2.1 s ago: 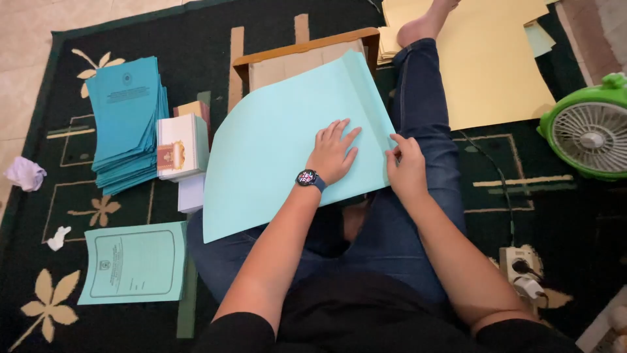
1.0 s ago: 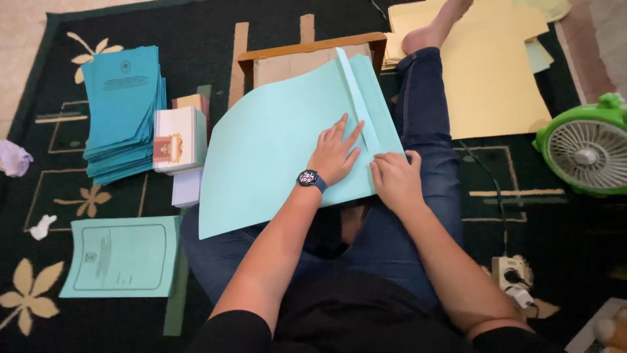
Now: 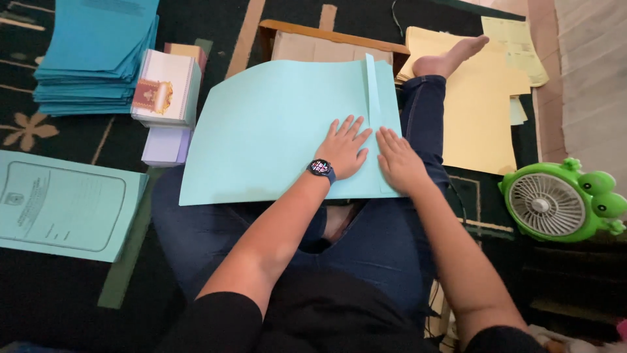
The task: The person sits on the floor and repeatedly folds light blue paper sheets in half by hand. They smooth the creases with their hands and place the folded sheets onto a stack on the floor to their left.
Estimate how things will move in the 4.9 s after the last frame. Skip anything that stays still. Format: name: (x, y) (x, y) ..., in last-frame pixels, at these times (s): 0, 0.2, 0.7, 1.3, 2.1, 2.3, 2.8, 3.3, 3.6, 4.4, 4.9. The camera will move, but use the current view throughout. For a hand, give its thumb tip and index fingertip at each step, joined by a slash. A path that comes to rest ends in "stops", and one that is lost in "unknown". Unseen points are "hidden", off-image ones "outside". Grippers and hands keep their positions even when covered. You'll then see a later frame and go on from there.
light blue printed folder sheet: (288, 132) (285, 132) (288, 131) (286, 134) (287, 130) (291, 131) (305, 131) (334, 133) (334, 103) (315, 131) (321, 132)
left hand: (368, 150)/(371, 131) (367, 149)/(369, 130) (353, 138)/(351, 119) (351, 140)/(350, 119) (352, 136)/(353, 116) (351, 136)/(353, 117) (385, 127)/(397, 128) (422, 103)/(425, 102) (290, 123)/(303, 106) (282, 147)/(281, 126) (297, 115)/(298, 95)
right hand: (379, 156)/(377, 134) (371, 114)/(368, 94) (375, 121)/(371, 101) (365, 103)/(365, 83) (373, 176)/(386, 159) (381, 166)/(397, 151) (401, 173)/(406, 168) (384, 179)/(388, 166) (374, 183)/(361, 153) (357, 181)/(358, 160) (342, 121)/(345, 100)

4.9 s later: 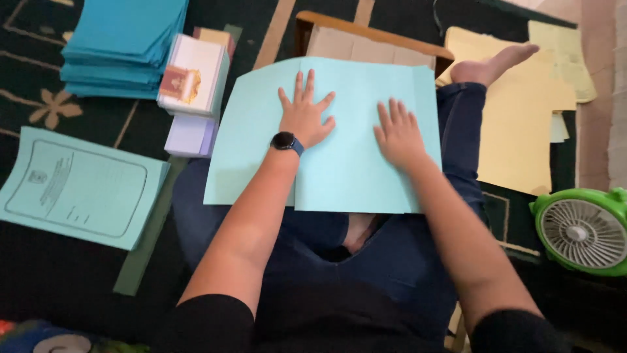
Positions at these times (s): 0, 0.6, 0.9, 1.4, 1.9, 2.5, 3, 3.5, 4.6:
light blue printed folder sheet: (353, 137) (353, 139) (353, 138) (350, 139) (352, 142) (348, 137) (347, 135) (349, 139) (363, 122)
left hand: (330, 118)/(332, 96) (326, 121)/(327, 95) (348, 138)/(344, 109) (347, 133)/(339, 106) (333, 103)/(325, 76) (323, 143)/(315, 118) (324, 101)/(312, 76) (328, 110)/(320, 82) (324, 186)/(329, 175)
right hand: (375, 127)/(381, 105) (378, 152)/(389, 130) (377, 142)/(389, 121) (375, 111)/(386, 90) (372, 156)/(388, 132) (370, 120)/(385, 97) (372, 133)/(384, 108) (374, 105)/(388, 85) (439, 177)/(434, 164)

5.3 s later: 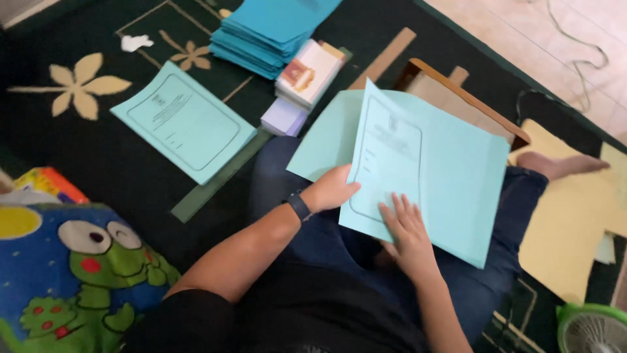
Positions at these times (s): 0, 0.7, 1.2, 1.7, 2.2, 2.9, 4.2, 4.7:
light blue printed folder sheet: (388, 165) (232, 84) (181, 117) (182, 125) (184, 122) (183, 123) (216, 129) (216, 129)
light blue printed folder sheet: (441, 176) (441, 176) (441, 176) (441, 176) (441, 176) (441, 176) (387, 163) (374, 160)
left hand: (363, 182)/(367, 172) (174, 135)/(175, 127) (204, 180)/(171, 164) (204, 179)/(178, 165) (205, 180)/(179, 165) (205, 178)/(181, 165) (431, 185)/(441, 180) (469, 210)/(478, 195)
right hand: (381, 237)/(380, 206) (294, 109)/(291, 99) (240, 117)/(237, 111) (237, 124)/(237, 121) (248, 129)/(246, 117) (249, 134)/(247, 124) (480, 245)/(501, 236) (482, 243)/(506, 236)

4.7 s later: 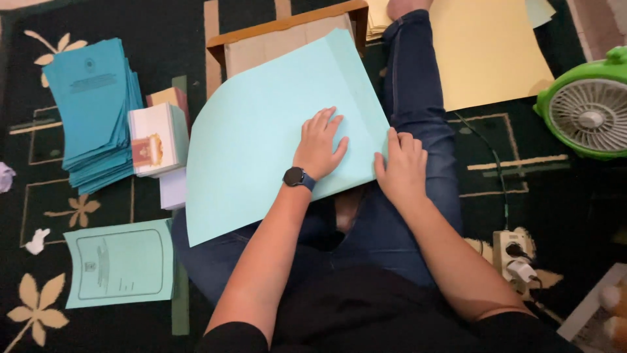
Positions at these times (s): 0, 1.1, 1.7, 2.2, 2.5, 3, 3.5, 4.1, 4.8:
left hand: (346, 138)/(342, 117) (341, 136)/(365, 115) (340, 137)/(363, 114) (341, 139)/(362, 116) (340, 138)/(361, 116) (339, 138)/(357, 115) (338, 138)/(355, 114) (340, 138)/(351, 120) (351, 140)/(336, 112)
right hand: (379, 156)/(391, 132) (376, 155)/(374, 144) (373, 144)/(376, 144) (376, 146)/(378, 147) (375, 146)/(377, 144) (383, 178)/(381, 149) (388, 163)/(383, 140) (380, 161)/(362, 142) (348, 112)/(338, 91)

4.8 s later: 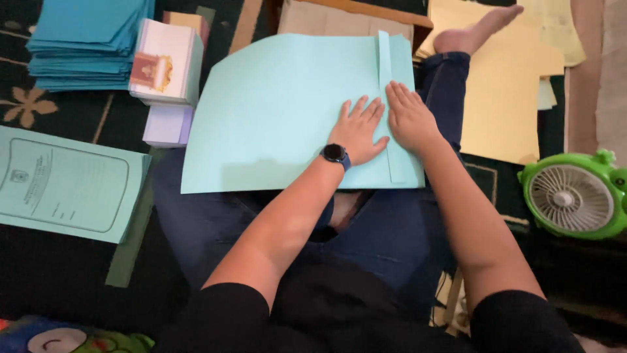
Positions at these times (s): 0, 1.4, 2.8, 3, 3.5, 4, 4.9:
light blue printed folder sheet: (296, 113) (293, 117) (299, 111) (300, 112) (304, 111) (328, 113) (293, 120)
left hand: (388, 139)/(382, 106) (362, 126)/(364, 104) (361, 131)/(363, 108) (370, 130)/(377, 128) (399, 114)/(381, 97) (391, 97)/(392, 99) (255, 143)/(243, 128)
right hand: (390, 111)/(387, 88) (382, 126)/(384, 101) (400, 138)/(405, 139) (401, 140)/(404, 142) (404, 148)/(414, 141) (457, 140)/(452, 118) (330, 172)/(343, 149)

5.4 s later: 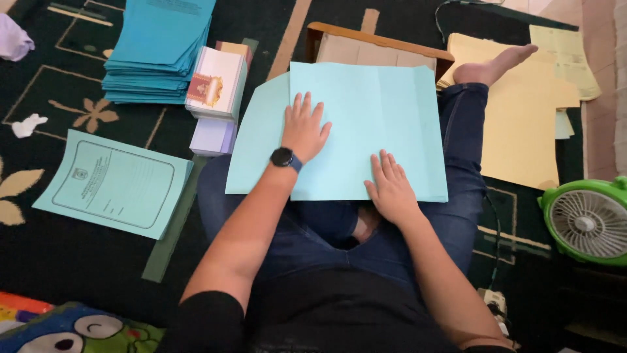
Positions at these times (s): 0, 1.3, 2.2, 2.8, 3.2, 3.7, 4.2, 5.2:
light blue printed folder sheet: (341, 132) (345, 135) (346, 136) (347, 137) (346, 133) (360, 96) (325, 119) (115, 186)
left hand: (328, 124)/(321, 105) (338, 140)/(323, 115) (327, 96)/(312, 79) (349, 206)/(352, 171) (339, 191)/(349, 170) (309, 173)/(316, 164) (149, 211)/(149, 205) (155, 240)/(121, 239)
right hand: (366, 182)/(373, 158) (367, 110)/(374, 90) (370, 124)/(378, 106) (381, 176)/(391, 155) (390, 177)/(395, 153) (351, 188)/(347, 186) (368, 161)/(381, 142) (170, 155)/(163, 153)

